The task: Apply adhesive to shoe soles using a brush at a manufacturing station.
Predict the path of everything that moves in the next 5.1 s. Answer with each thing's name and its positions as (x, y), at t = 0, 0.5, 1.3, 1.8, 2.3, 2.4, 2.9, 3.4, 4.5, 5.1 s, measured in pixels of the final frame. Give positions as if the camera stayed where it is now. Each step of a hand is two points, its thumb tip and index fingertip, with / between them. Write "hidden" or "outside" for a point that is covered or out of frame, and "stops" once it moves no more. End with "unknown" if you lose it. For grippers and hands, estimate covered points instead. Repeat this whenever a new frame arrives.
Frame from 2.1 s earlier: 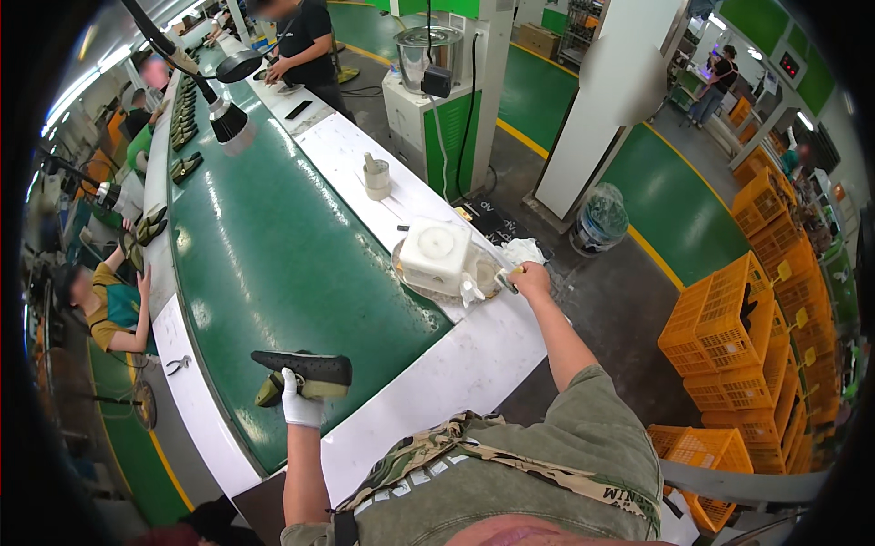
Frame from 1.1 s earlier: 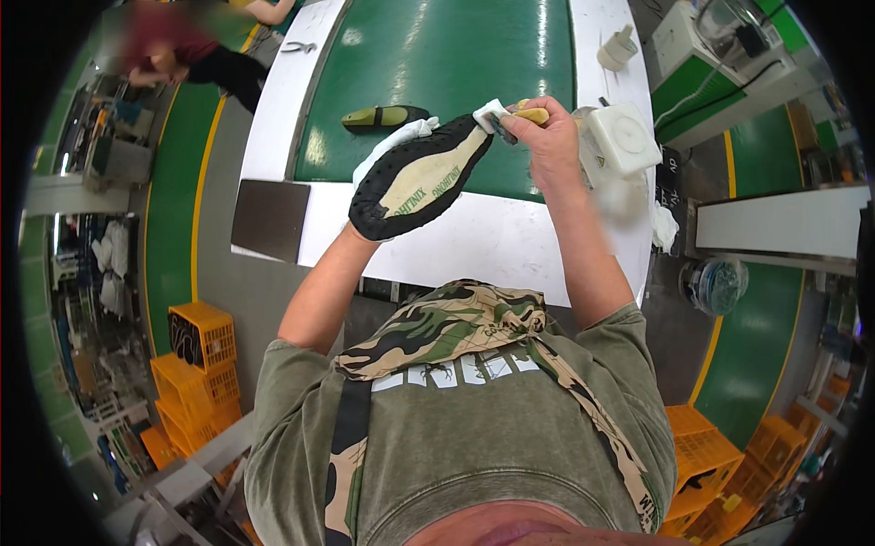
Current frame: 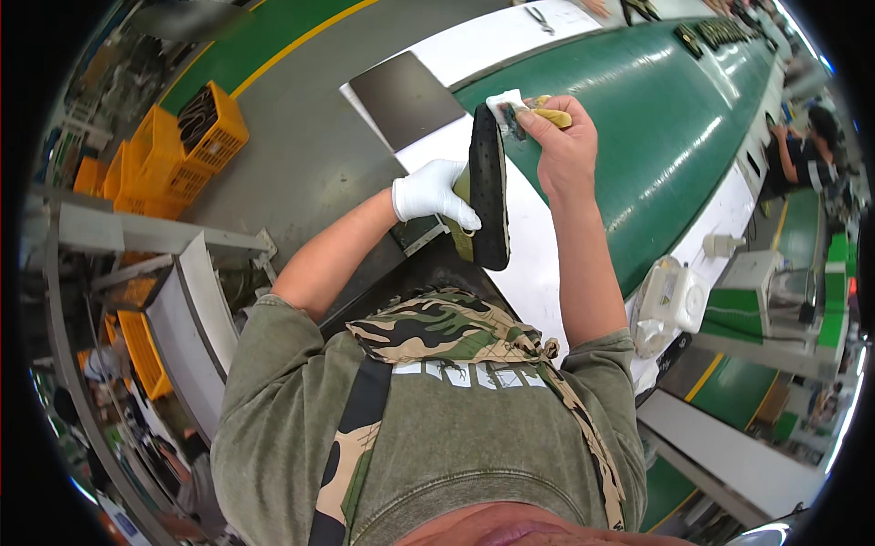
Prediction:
green and black shoe: (484, 188) (367, 195) (297, 223) (201, 362) (245, 447) (255, 435) hidden hidden hidden (239, 453)
green and black shoe: (551, 133) (551, 133) (551, 133) (551, 133) (551, 133) (551, 133) (551, 133) (540, 148) (554, 148) (519, 187)
yellow-handled brush with white pad: (525, 116) (393, 152) (376, 205) (433, 211) (476, 218) (493, 213) (574, 218) (609, 269) (598, 170) (575, 180)
left hand: (476, 228)/(489, 194) (354, 187)/(389, 178) (301, 203)/(323, 197) (191, 350)/(194, 339) (226, 455)/(233, 458) (221, 438)/(221, 447) (391, 162)/(386, 138) (527, 152)/(553, 145) (566, 181)/(582, 146) (535, 219)/(533, 166)
right hand: (525, 114)/(541, 109) (394, 156)/(408, 142) (382, 212)/(386, 191) (437, 215)/(440, 200) (475, 216)/(483, 206) (492, 211)/(500, 203) (575, 214)/(580, 216) (613, 265)/(616, 272) (599, 164)/(604, 171) (578, 172)/(585, 169)

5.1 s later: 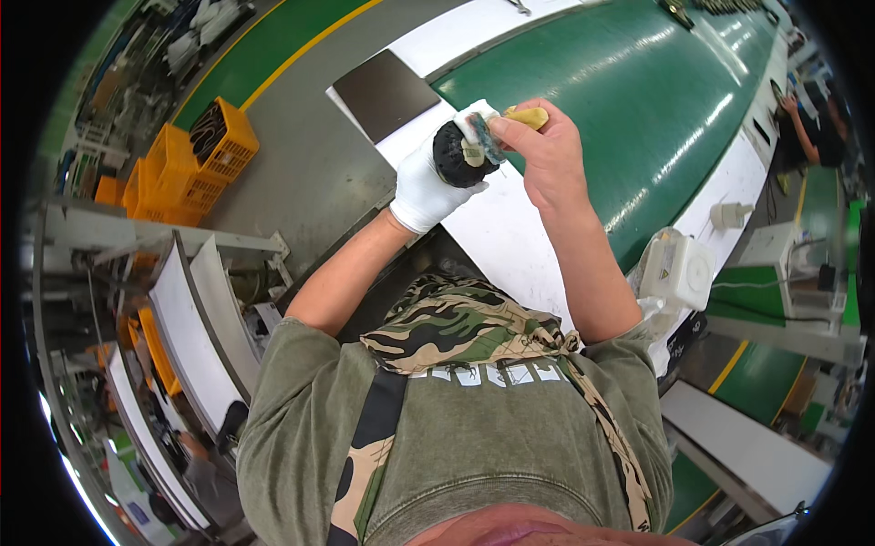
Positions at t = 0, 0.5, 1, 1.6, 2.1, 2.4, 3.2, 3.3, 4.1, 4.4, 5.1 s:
green and black shoe: (462, 153) (405, 173) (328, 214) (291, 230) (293, 223) (278, 222) (176, 359) (179, 382) hidden hidden hidden
yellow-handled brush with white pad: (499, 130) (400, 111) (324, 162) (303, 223) (309, 223) (323, 201) (388, 181) (417, 169) (608, 259) (636, 330) (657, 355)
left hand: (484, 183)/(471, 129) (420, 205)/(409, 169) (319, 223)/(350, 187) (277, 225)/(301, 201) (276, 220)/(297, 195) (269, 225)/(280, 197) (150, 359)/(154, 353) (159, 377)/(175, 365) (326, 195)/(318, 181) (449, 220)/(454, 204) (450, 193)/(447, 191)
right hand: (499, 120)/(511, 117) (408, 105)/(425, 98) (343, 162)/(350, 142) (337, 221)/(339, 202) (345, 222)/(346, 204) (344, 195)/(353, 183) (392, 171)/(395, 167) (423, 165)/(425, 160) (602, 259)/(603, 263) (629, 331)/(629, 334) (650, 353)/(649, 357)

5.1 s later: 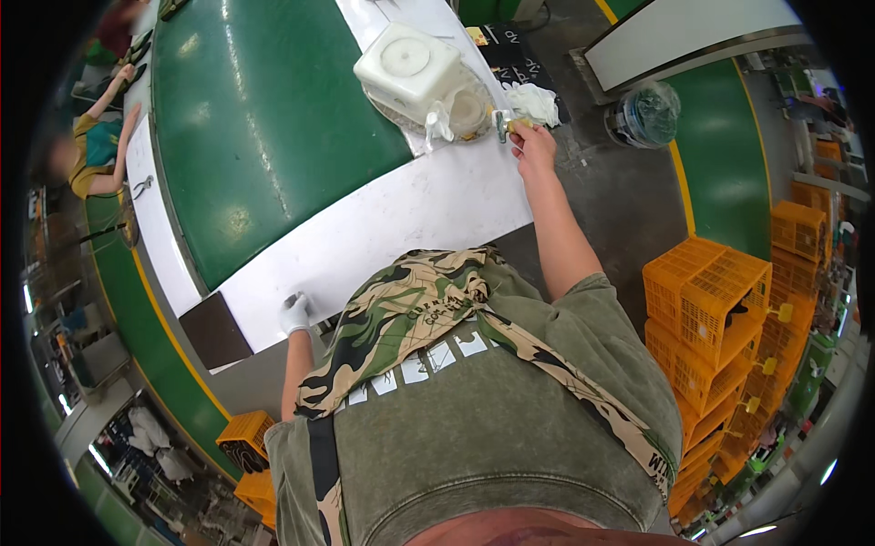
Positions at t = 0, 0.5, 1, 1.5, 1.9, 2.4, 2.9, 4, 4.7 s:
yellow-handled brush with white pad: (511, 126) (506, 101) (497, 78) (488, 88) stops
small white cloth strip: hidden (447, 60) (447, 60) (447, 60) (447, 60) (442, 64) (487, 32) (541, 27) (539, 24)
left hand: (303, 293)/(302, 293) (380, 287)/(372, 282) (383, 263)/(374, 263) (383, 264)/(374, 263) (377, 262)/(370, 262) stops
right hand: (513, 123)/(520, 123) (505, 102)/(509, 107) (496, 82)/(500, 87) (488, 90)/(494, 92) (492, 85)/(498, 90) (448, 65)/(443, 62) (492, 33)/(489, 33) (548, 30)/(538, 21) (548, 35)/(549, 21)

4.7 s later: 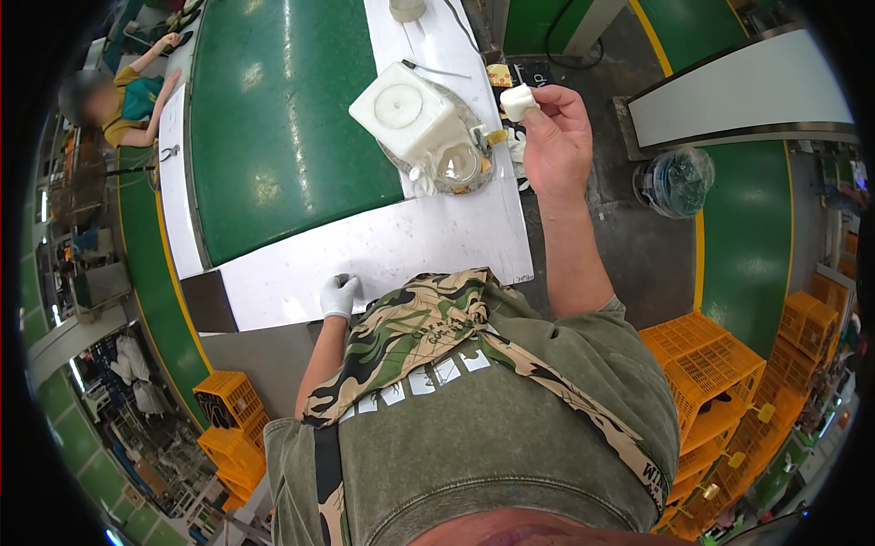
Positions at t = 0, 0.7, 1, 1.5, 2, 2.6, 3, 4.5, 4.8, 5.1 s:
small white cloth strip: (517, 101) (517, 101) (532, 93) (548, 114) (546, 111) (551, 107) (419, 176) (315, 270) (317, 269) (312, 261)
left hand: (355, 279)/(350, 278) (356, 280)/(349, 279) (355, 280)/(350, 280) (358, 284)/(351, 281) (358, 285)/(350, 285) (360, 273)/(354, 274) (396, 209)/(412, 204) (337, 284)/(329, 272) (340, 284)/(330, 275) (321, 273)/(325, 263)
right hand: (533, 111)/(539, 93) (525, 113)/(542, 100) (546, 100)/(554, 91) (553, 114)/(555, 113) (551, 112)/(549, 110) (551, 108)/(560, 102) (436, 180)/(443, 158) (339, 267)/(347, 256) (333, 260)/(336, 251) (337, 248)/(335, 244)

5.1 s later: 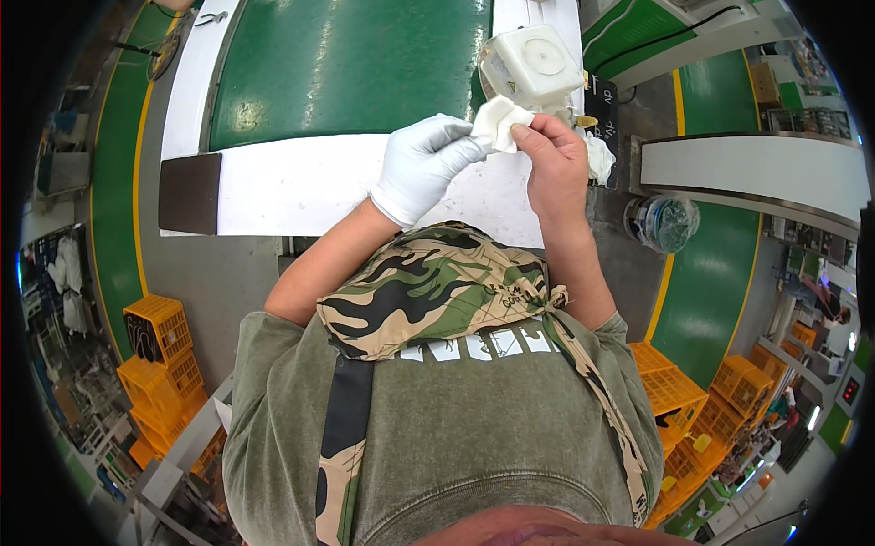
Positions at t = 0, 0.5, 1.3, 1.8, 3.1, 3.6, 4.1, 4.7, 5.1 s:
small white cloth strip: (500, 124) (491, 114) (482, 106) (482, 108) (505, 137) (604, 166) (642, 172) (637, 158) (629, 166)
left hand: (483, 146)/(483, 140) (462, 119)/(472, 124) (443, 106)/(460, 112) (446, 109)/(462, 114) (483, 149)/(495, 139) (574, 170)/(593, 148) (614, 172)/(639, 156) (623, 160)/(620, 149) (611, 173)/(607, 156)
right hand: (518, 128)/(512, 125) (522, 121)/(515, 118) (515, 116)/(508, 113) (511, 117)/(506, 112) (529, 168)/(532, 152) (603, 181)/(603, 156) (649, 182)/(640, 162) (649, 172)/(642, 160) (646, 178)/(642, 171)

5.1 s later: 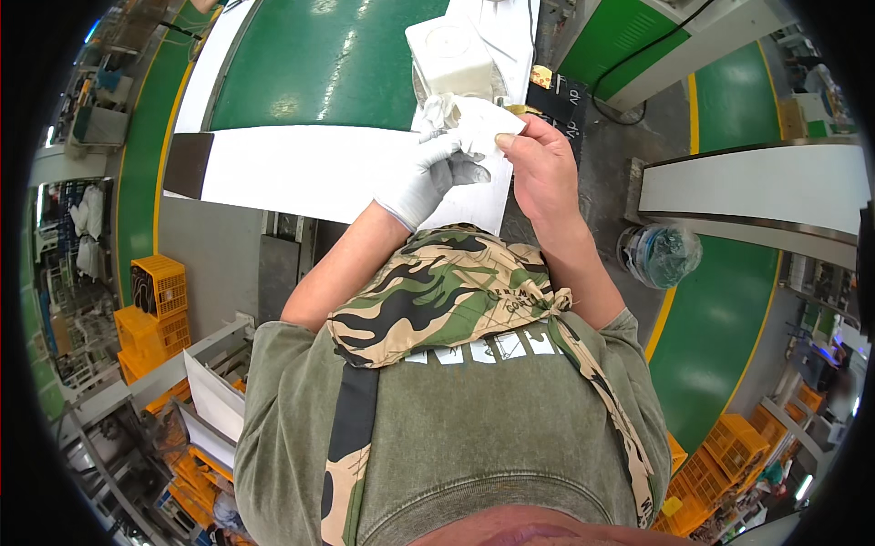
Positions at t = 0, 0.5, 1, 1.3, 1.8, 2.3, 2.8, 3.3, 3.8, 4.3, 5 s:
small white cloth strip: (485, 126) (485, 131) (482, 134) (484, 131) (496, 140) (495, 136) (503, 133) (468, 127) (474, 107) (511, 136) (597, 116)
left hand: (458, 134)/(471, 122) (468, 144)/(465, 134) (438, 122)/(448, 114) (450, 131)/(447, 121) (463, 137)/(465, 129) (438, 119)/(453, 110) (460, 128)/(467, 109) (436, 119)/(460, 117) (414, 89)/(440, 88) (443, 134)/(456, 130) (392, 201)/(395, 198)
right hand: (504, 136)/(499, 128) (493, 148)/(488, 141) (520, 138)/(510, 120) (512, 142)/(501, 123) (513, 150)/(499, 134) (546, 148)/(533, 127) (536, 143)/(517, 111) (493, 132)/(481, 106) (535, 125)/(524, 102) (558, 141)/(548, 123) (601, 112)/(599, 110)

